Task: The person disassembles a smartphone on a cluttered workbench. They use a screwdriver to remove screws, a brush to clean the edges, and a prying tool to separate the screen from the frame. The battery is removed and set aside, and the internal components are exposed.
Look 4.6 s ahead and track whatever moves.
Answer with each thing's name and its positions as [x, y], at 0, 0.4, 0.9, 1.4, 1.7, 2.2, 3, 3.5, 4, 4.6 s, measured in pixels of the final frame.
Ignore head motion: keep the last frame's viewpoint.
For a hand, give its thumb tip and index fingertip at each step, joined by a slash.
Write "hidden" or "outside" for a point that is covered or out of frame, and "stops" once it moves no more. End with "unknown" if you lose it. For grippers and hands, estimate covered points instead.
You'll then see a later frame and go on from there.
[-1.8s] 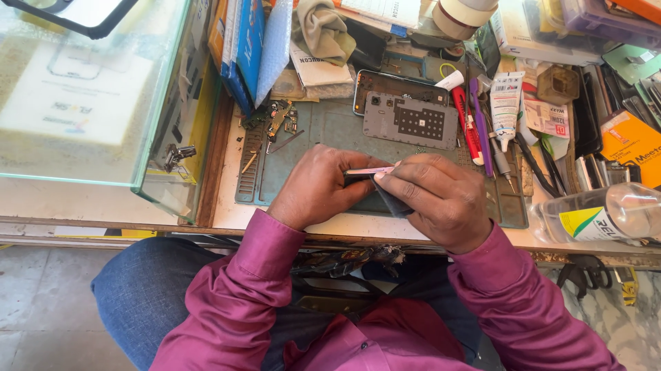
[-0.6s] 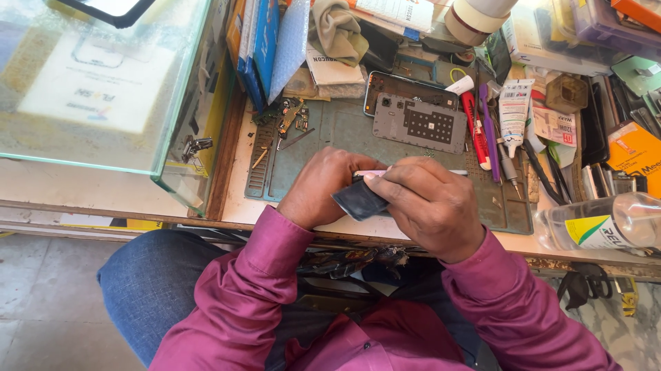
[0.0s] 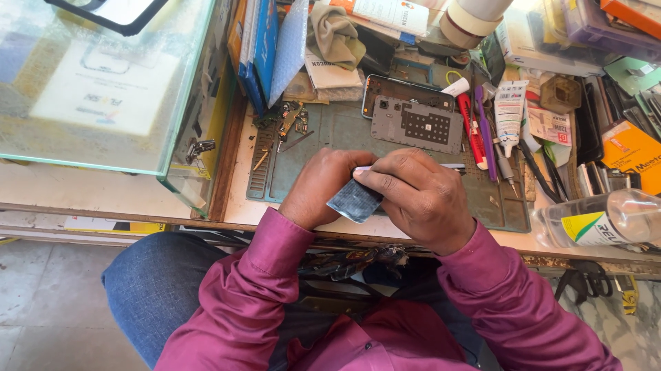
black flat prying card: [355, 200] [431, 183] [518, 165] [476, 178] [540, 152] [520, 166] [496, 183] stops
smartphone body with red circuit board: [366, 170] [419, 148] [464, 147] [463, 149] [452, 155] [432, 169] [419, 181] [403, 183] stops
blue-edged phone midframe: [365, 168] [421, 143] [466, 141] [465, 147] [454, 149] [434, 161] [417, 191] [403, 185] stops
white phone battery with yellow edges: hidden hidden hidden hidden hidden hidden [439, 181] [421, 184] stops
left hand: [375, 188]/[377, 172] [416, 164]/[419, 141] [470, 167]/[459, 150] [467, 171]/[470, 148] [465, 173]/[456, 152] [451, 183]/[458, 153] [379, 189]/[393, 177] [363, 203]/[374, 167] [357, 204]/[373, 162] [357, 204]/[373, 145]
right hand: [378, 189]/[360, 174] [441, 153]/[452, 144] [492, 153]/[502, 141] [489, 172]/[483, 148] [521, 169]/[532, 152] [467, 208]/[501, 166] [457, 204]/[462, 189] [440, 218]/[444, 202] [442, 221]/[440, 204] [436, 222]/[448, 162]

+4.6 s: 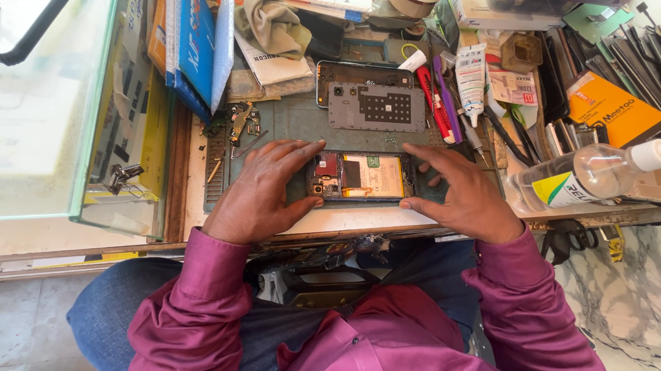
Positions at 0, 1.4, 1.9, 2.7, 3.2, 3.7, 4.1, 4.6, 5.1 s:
blue-edged phone midframe: [360, 176] [359, 172] [357, 173] [355, 167] [352, 162] stops
left hand: [316, 203]/[320, 140] [315, 199]/[311, 138] [313, 197]/[309, 139] [314, 190]/[300, 130] [315, 186]/[295, 126] stops
right hand: [404, 208]/[408, 144] [405, 202]/[408, 148] [406, 201]/[406, 149] [392, 195]/[397, 175] [338, 197]/[342, 192] [338, 200]/[346, 194] [336, 203]/[346, 198] [338, 203]/[346, 197] [390, 188]/[396, 178]

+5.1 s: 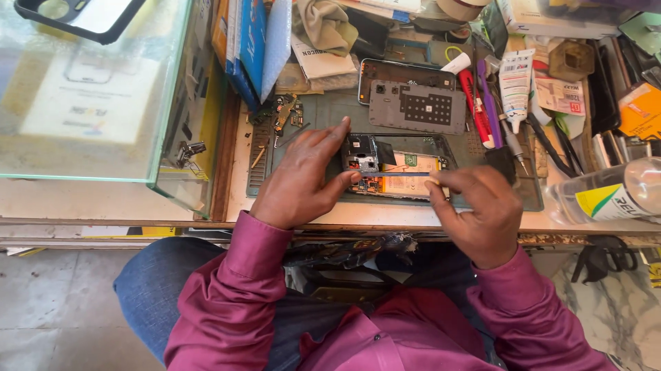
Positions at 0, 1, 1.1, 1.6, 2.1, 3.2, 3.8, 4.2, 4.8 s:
blue-edged phone midframe: [398, 156] [401, 147] [401, 149] [397, 163] [383, 182] [419, 97] [417, 104] stops
left hand: [357, 176]/[346, 116] [351, 148]/[355, 128] [348, 146]/[354, 129] [347, 149]/[349, 114] [354, 148]/[342, 148] [364, 156]/[356, 140] [357, 159]/[354, 138] [341, 160]/[348, 136] [341, 165]/[348, 140]
right hand: [431, 185]/[439, 175] [463, 142]/[467, 129] [458, 143]/[462, 130] [446, 151]/[445, 147] [438, 167]/[438, 161] [466, 85]/[466, 81] [457, 90]/[463, 77] [453, 136]/[454, 121] [420, 189]/[419, 179]

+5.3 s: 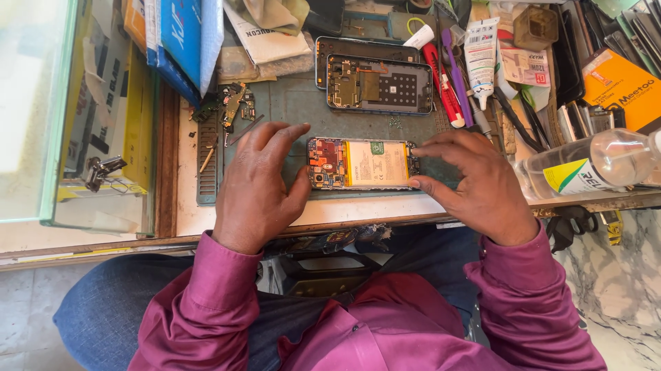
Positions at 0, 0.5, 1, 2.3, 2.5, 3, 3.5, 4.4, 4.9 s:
smartphone body with red circuit board: [364, 165] [362, 157] [361, 153] [358, 148] [358, 152] stops
white phone battery with yellow edges: [377, 164] [375, 156] [369, 150] stops
left hand: [303, 171]/[303, 126] [316, 180]/[306, 133] [307, 167]/[304, 132] [300, 168]/[301, 135] [303, 168]/[303, 135] [306, 169]/[305, 139] [304, 169]/[305, 135] [303, 166]/[307, 133] [323, 181]/[303, 115]
right hand: [414, 183]/[419, 153] [400, 180]/[401, 158] [364, 197]/[352, 191] [346, 202]/[339, 184] [354, 196]/[357, 185] [378, 212]/[381, 204] [389, 208]/[383, 196] [362, 220]/[372, 218] [354, 255]/[365, 243]

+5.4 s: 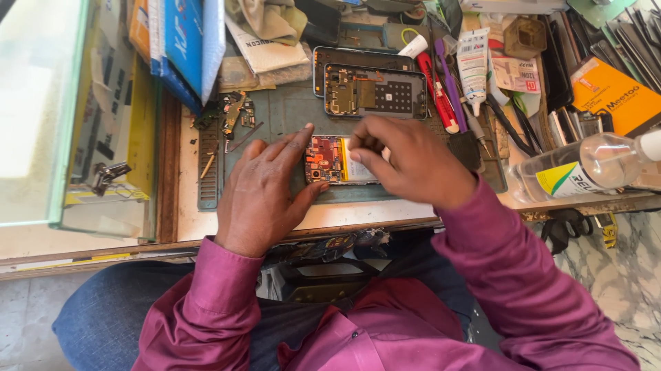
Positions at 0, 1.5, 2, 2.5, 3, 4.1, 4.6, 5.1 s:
white phone battery with yellow edges: [358, 168] [358, 168] [358, 168] [358, 168] [358, 168] [373, 165] [371, 167] [373, 162]
left hand: [322, 187]/[308, 121] [322, 186]/[307, 124] [323, 186]/[309, 126] [323, 186]/[310, 132] [325, 188]/[313, 123] [325, 189]/[313, 132] [347, 191]/[322, 124] [353, 190]/[331, 132]
right hand: [355, 155]/[361, 147] [333, 143]/[341, 131] [346, 144]/[338, 131] [362, 135]/[351, 121] [411, 177]/[411, 142] [380, 155]/[374, 143] [374, 147]/[368, 137] [387, 144]/[370, 130]

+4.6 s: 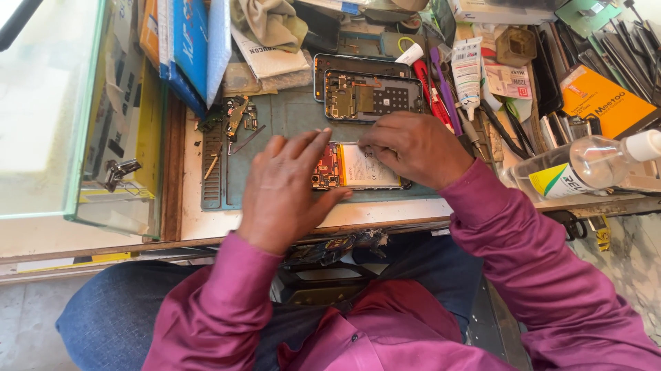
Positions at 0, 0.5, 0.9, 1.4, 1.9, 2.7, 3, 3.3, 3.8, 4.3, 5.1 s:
white phone battery with yellow edges: [370, 167] [372, 162] [382, 168] [475, 123] [350, 95] [270, 116] [276, 119] stops
left hand: [346, 192]/[322, 128] [352, 192]/[331, 137] [351, 191]/[331, 137] [352, 190]/[333, 139] [349, 188]/[334, 149] [345, 188]/[330, 147] [340, 191]/[322, 140] [334, 192]/[320, 142] [334, 190]/[316, 144] stops
right hand: [371, 151]/[366, 141] [384, 147]/[368, 134] [402, 168]/[402, 142] [497, 107]/[496, 97] [364, 102]/[358, 64] [284, 108]/[277, 87] [375, 116]/[371, 101] [371, 162]/[370, 154] [346, 174]/[349, 162] [344, 174]/[347, 162] [354, 177]/[357, 164]

